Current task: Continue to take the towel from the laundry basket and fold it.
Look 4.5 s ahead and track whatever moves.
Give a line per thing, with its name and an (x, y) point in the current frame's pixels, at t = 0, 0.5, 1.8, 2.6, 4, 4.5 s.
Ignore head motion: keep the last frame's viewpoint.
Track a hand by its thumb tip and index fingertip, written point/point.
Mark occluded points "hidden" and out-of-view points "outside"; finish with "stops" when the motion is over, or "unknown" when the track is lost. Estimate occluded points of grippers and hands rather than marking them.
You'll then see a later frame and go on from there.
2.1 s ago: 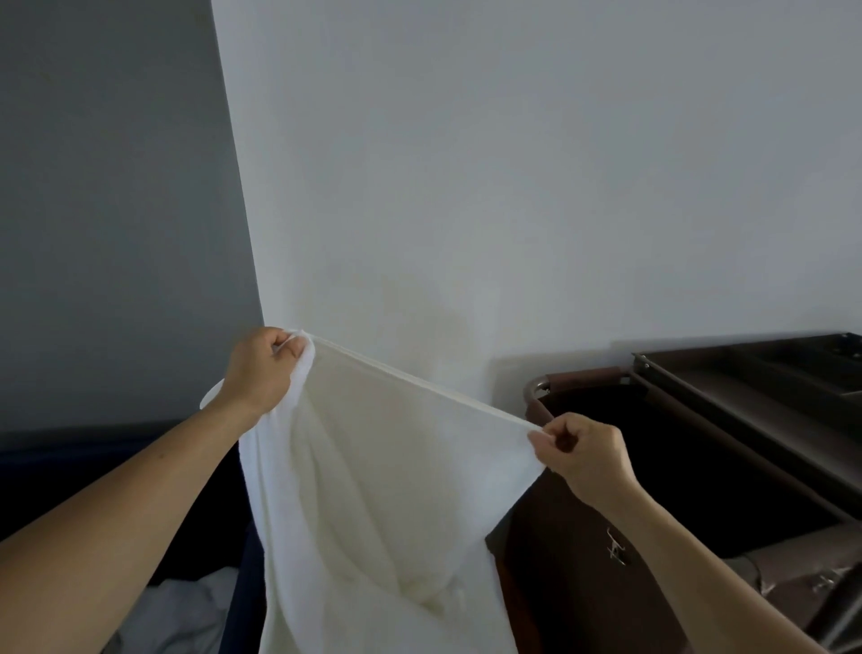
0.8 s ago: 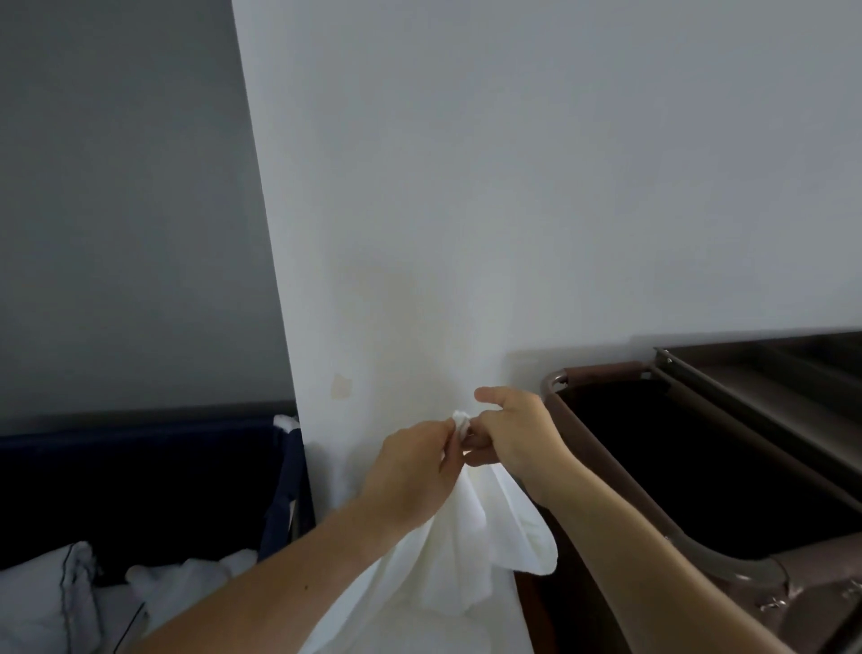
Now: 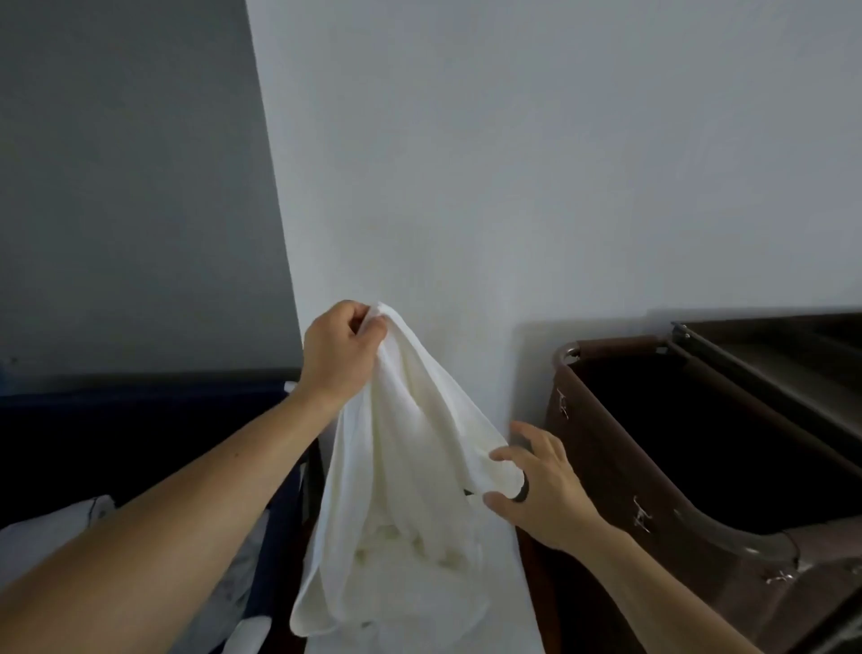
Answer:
white towel: (404, 485) (393, 472) (394, 475) (388, 477) (400, 299) (425, 294)
left hand: (377, 315)/(377, 325) (351, 296)/(355, 300) (360, 307)/(365, 308) (332, 302)/(336, 307) (213, 76)/(215, 84) (228, 112)/(235, 116)
right hand: (480, 494)/(484, 461) (495, 494)/(480, 470) (495, 480)/(490, 472) (501, 500)/(501, 495) (577, 106)/(578, 109) (616, 25)/(601, 29)

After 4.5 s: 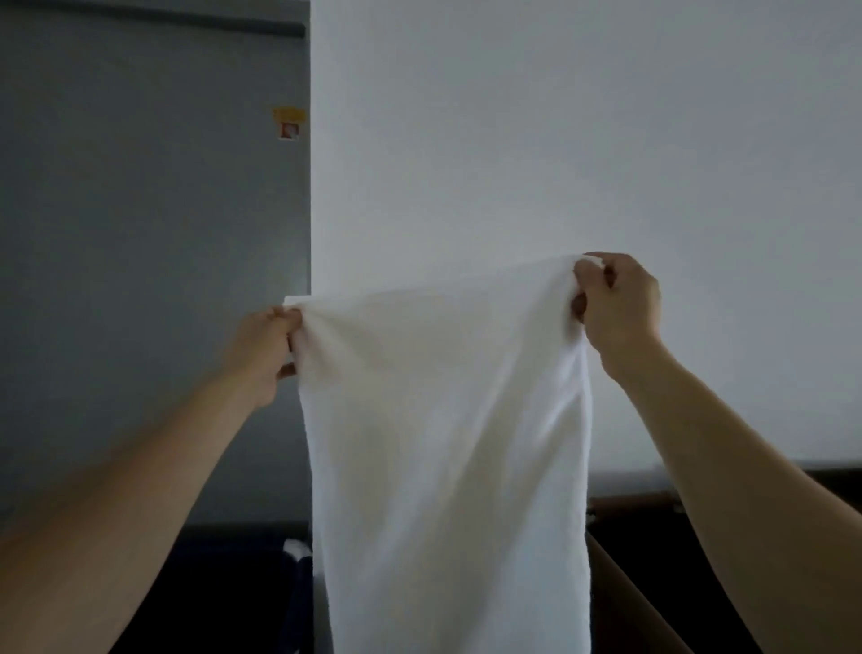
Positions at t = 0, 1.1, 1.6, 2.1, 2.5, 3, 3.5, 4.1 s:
white towel: (447, 465) (428, 490) (438, 509) (461, 437) (464, 524) outside outside outside
left hand: (297, 316)/(303, 321) (294, 317)/(293, 338) (322, 343)/(321, 358) (320, 267)/(324, 279) (267, 349)/(270, 361) outside outside outside
right hand: (583, 273)/(573, 272) (567, 331)/(578, 335) (557, 355)/(567, 365) (572, 278)/(584, 287) (606, 365)/(620, 373) outside outside outside

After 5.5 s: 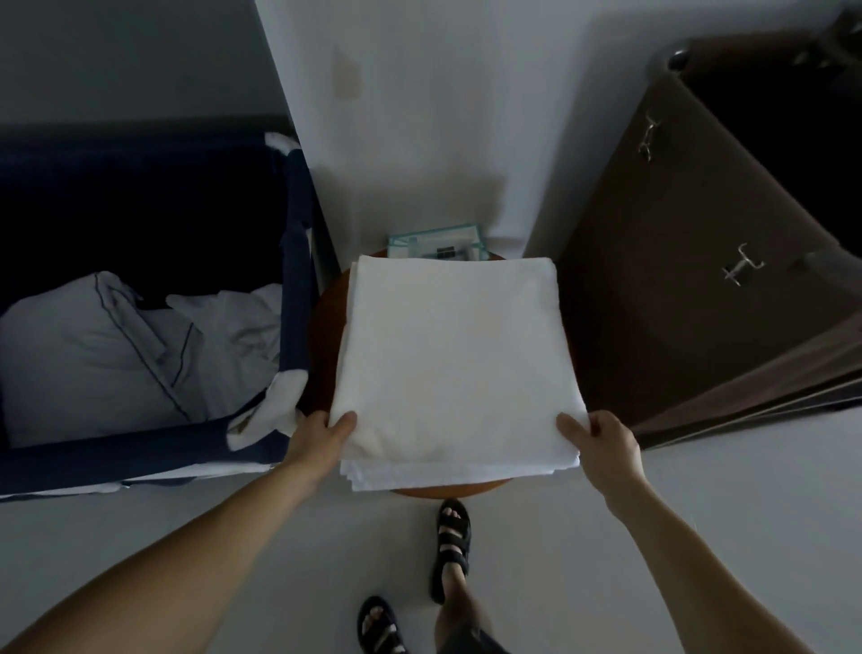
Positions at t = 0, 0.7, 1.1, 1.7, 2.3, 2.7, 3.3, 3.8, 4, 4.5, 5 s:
white towel: (455, 361) (457, 362) (457, 359) (462, 191) (456, 347) (458, 354) stops
left hand: (351, 408)/(342, 423) (360, 412)/(342, 423) (373, 413)/(362, 419) (335, 153)/(335, 138) (365, 400)/(362, 405) (366, 415)/(349, 406) (424, 403)/(410, 360) (393, 343)/(375, 309) (311, 290)/(288, 261) (153, 312)/(142, 303) (177, 342)/(173, 337)
right hand: (562, 414)/(576, 430) (536, 412)/(554, 439) (534, 403)/(545, 411) (588, 159)/(602, 164) (554, 377)/(564, 382) (546, 389)/(576, 371) (509, 401)/(524, 363) (452, 358)/(458, 324) (364, 309)/(369, 274) (196, 301)/(204, 264) (221, 350)/(241, 304)

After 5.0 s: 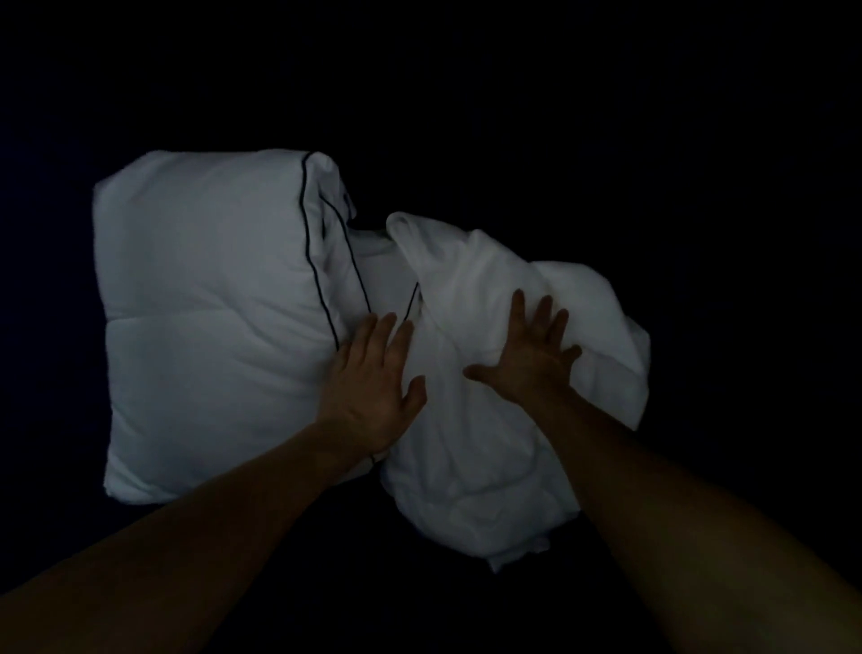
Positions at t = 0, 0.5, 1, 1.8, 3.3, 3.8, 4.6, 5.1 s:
left hand: (423, 378)/(402, 336) (469, 405)/(430, 314) unknown
right hand: (462, 372)/(524, 293) (524, 355)/(524, 340) unknown

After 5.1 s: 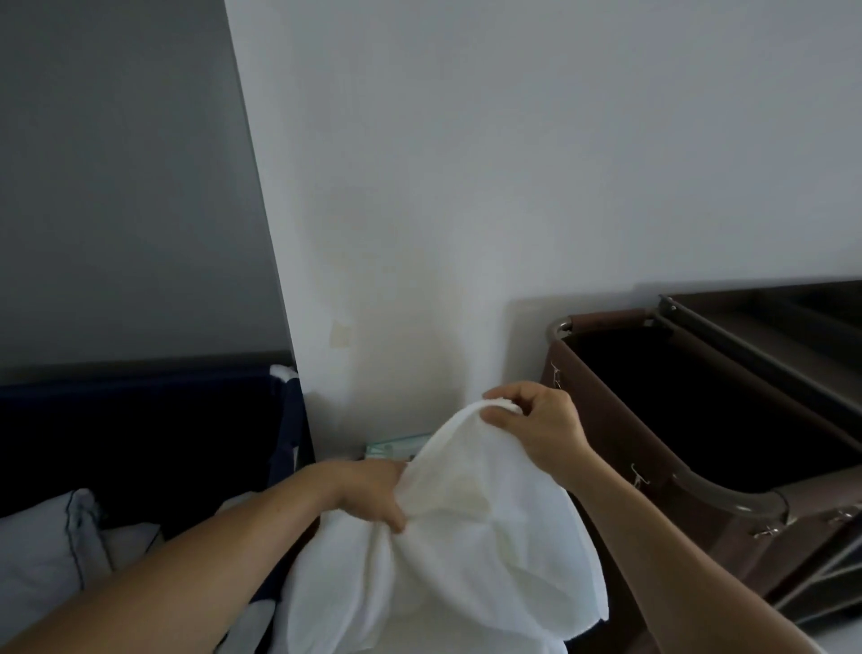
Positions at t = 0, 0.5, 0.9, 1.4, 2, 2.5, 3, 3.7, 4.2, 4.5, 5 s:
white towel: (451, 546) (448, 540) (448, 562) (450, 569) (445, 547) (439, 575) (421, 514) (411, 525) (400, 454) (396, 443) (429, 339)
left hand: (418, 521)/(434, 493) (452, 406)/(456, 402) (452, 423)/(460, 391) (455, 419)/(466, 395) (458, 408)/(451, 416) (436, 467)/(438, 473) (425, 381)/(435, 396) (431, 393)/(435, 401) (405, 267)/(406, 286) (404, 240)/(405, 259) outside
right hand: (479, 412)/(484, 403) (484, 408)/(485, 398) (475, 423)/(476, 415) (487, 441)/(495, 445) (481, 441)/(484, 438) (498, 641)/(464, 635) (462, 401)/(475, 411) (435, 385)/(442, 393) (448, 331)/(468, 309) (434, 309)/(449, 290) (466, 76)/(489, 67)

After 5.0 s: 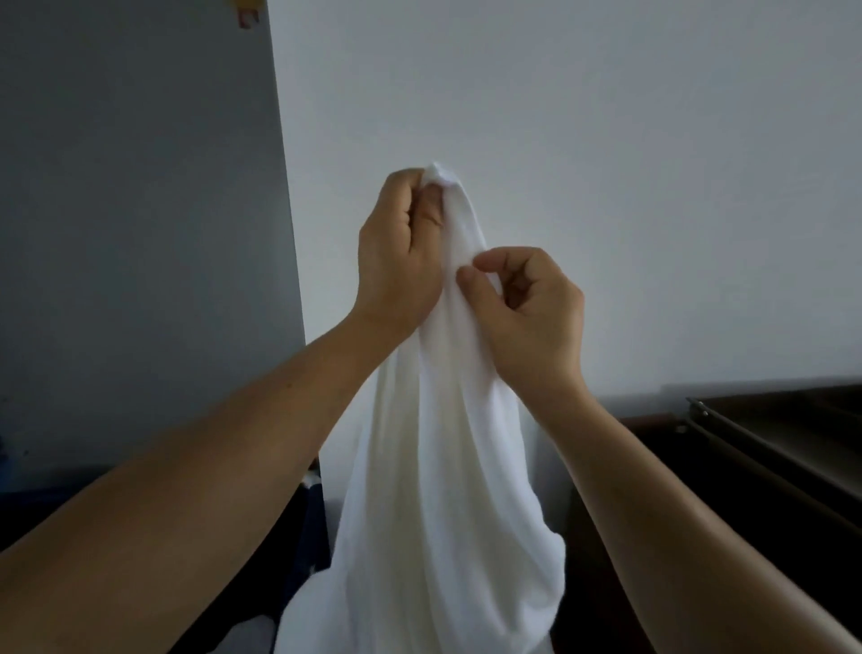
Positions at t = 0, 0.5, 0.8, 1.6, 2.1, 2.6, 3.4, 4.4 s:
white towel: (438, 472) (465, 484) (447, 504) (411, 539) (406, 553) (405, 553) (397, 562) (416, 579)
left hand: (427, 174)/(441, 186) (446, 263)/(452, 276) (435, 297)/(436, 311) (400, 345)/(405, 356) (393, 359)/(397, 373) (327, 304)/(335, 320) (230, 328)/(239, 345) (301, 376)/(301, 382)
right hand: (464, 254)/(481, 250) (457, 336)/(482, 321) (447, 350)/(471, 335) (421, 404)/(442, 396) (423, 430)/(445, 424) (440, 517)/(474, 546) (538, 536)/(533, 535) (535, 493)/(538, 509)

